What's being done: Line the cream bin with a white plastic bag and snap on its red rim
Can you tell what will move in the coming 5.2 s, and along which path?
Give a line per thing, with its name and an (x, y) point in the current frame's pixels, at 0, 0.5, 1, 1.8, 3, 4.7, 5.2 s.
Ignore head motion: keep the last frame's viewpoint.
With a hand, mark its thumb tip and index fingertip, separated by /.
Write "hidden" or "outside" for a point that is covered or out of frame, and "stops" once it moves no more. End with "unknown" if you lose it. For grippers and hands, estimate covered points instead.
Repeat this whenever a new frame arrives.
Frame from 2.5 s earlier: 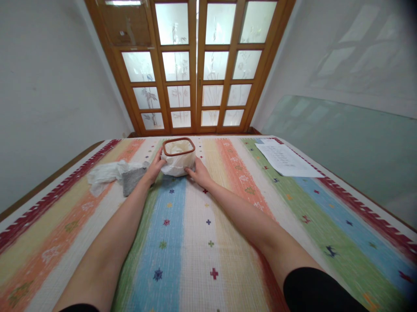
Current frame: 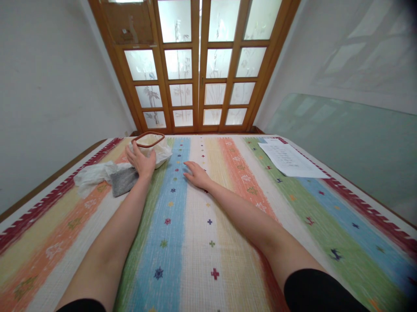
white plastic bin liner: (158, 153) (157, 153) (154, 152) (149, 153) stops
left hand: (155, 152)/(136, 142) (150, 151)/(149, 144) (147, 150)/(145, 141) (186, 170)/(189, 166) (197, 181)/(198, 172) stops
right hand: (185, 174)/(183, 163) (185, 174)/(183, 164) (185, 174)/(183, 164) (196, 168)/(193, 164) (207, 179)/(205, 171) unknown

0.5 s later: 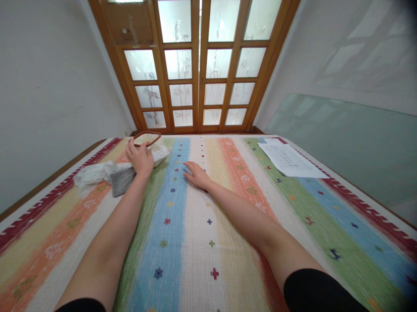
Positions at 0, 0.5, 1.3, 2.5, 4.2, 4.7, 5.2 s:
left hand: (150, 151)/(148, 144) (146, 150)/(144, 141) (185, 170)/(188, 166) (197, 181)/(198, 172) stops
right hand: (184, 174)/(183, 163) (184, 174)/(183, 164) (196, 168)/(193, 164) (207, 178)/(204, 171) unknown

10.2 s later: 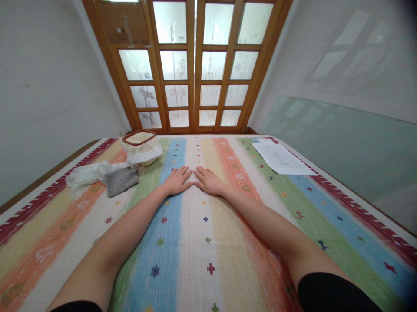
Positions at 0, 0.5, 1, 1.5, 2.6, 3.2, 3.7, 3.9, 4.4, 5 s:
small cream bin: (143, 149) (143, 149) (143, 149) (143, 149) (164, 150) (190, 160) (189, 164) stops
red bin rim: (139, 138) (139, 138) (139, 138) (139, 138) (161, 139) (189, 146) (189, 153) stops
white plastic bin liner: (145, 153) (145, 153) (145, 153) (145, 153) (168, 157) (190, 170) (189, 175) stops
left hand: (193, 183)/(193, 171) (193, 183)/(193, 171) (192, 182)/(192, 170) (189, 176)/(191, 169) (159, 149)/(157, 147) (185, 161)/(183, 161) (188, 166)/(178, 141) (188, 169)/(171, 144) stops

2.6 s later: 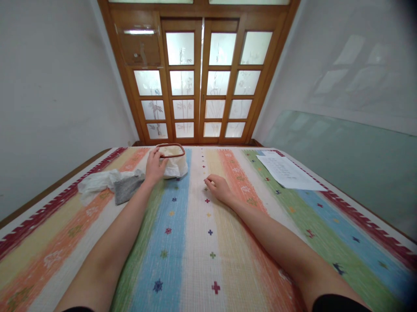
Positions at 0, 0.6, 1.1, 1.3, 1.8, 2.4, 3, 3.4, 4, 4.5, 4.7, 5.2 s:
small cream bin: (172, 161) (196, 172) (195, 175) (194, 176) (194, 175) (194, 176) (194, 176) (194, 176) (195, 175) (198, 171) stops
red bin rim: (169, 151) (196, 159) (196, 164) (194, 164) (195, 163) (194, 163) (194, 163) (194, 164) (196, 163) (200, 158) stops
white plastic bin liner: (175, 167) (196, 181) (194, 186) (196, 185) (196, 186) (196, 186) (196, 186) (196, 187) (190, 184) (193, 177) stops
folded gray cloth: (128, 189) (128, 189) (128, 189) (128, 189) (128, 189) (128, 189) (128, 189) (128, 189) (128, 189) (151, 191) (159, 191) (167, 187)
crumpled white plastic bag: (100, 182) (100, 182) (100, 182) (100, 182) (100, 182) (100, 182) (100, 182) (100, 182) (100, 182) (133, 178) (144, 176) (144, 177)
left hand: (167, 159)/(165, 158) (192, 172)/(190, 172) (194, 177)/(185, 152) (194, 180)/(178, 156) (194, 180)/(179, 157) (194, 181)/(179, 157) (193, 181)/(178, 157) (194, 181)/(179, 157) (150, 171)/(144, 163) unknown
right hand: (206, 180)/(208, 185) (199, 170)/(198, 170) (194, 175)/(195, 176) (192, 175)/(194, 175) (192, 172)/(192, 172) (192, 171)/(192, 171) (193, 173)/(192, 172) (192, 175)/(190, 175) (192, 173)/(191, 172) (197, 167)/(195, 166) stops

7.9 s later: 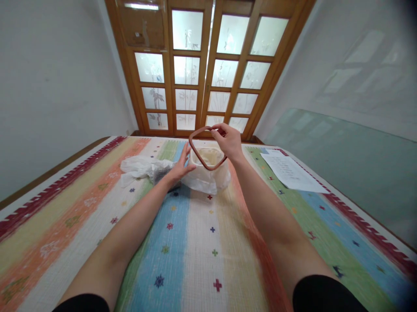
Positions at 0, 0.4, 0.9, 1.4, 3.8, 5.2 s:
red bin rim: (208, 148) (204, 152) (154, 140) hidden (150, 162) (150, 162)
white plastic bin liner: (207, 177) (207, 177) (207, 177) (207, 177) (210, 167) (209, 165)
left hand: (196, 166)/(190, 142) (186, 144)/(186, 147) (150, 144)/(152, 149) unknown
right hand: (213, 130)/(211, 130) (214, 138)/(214, 135) (217, 140)/(215, 140) (221, 139)/(218, 141) unknown

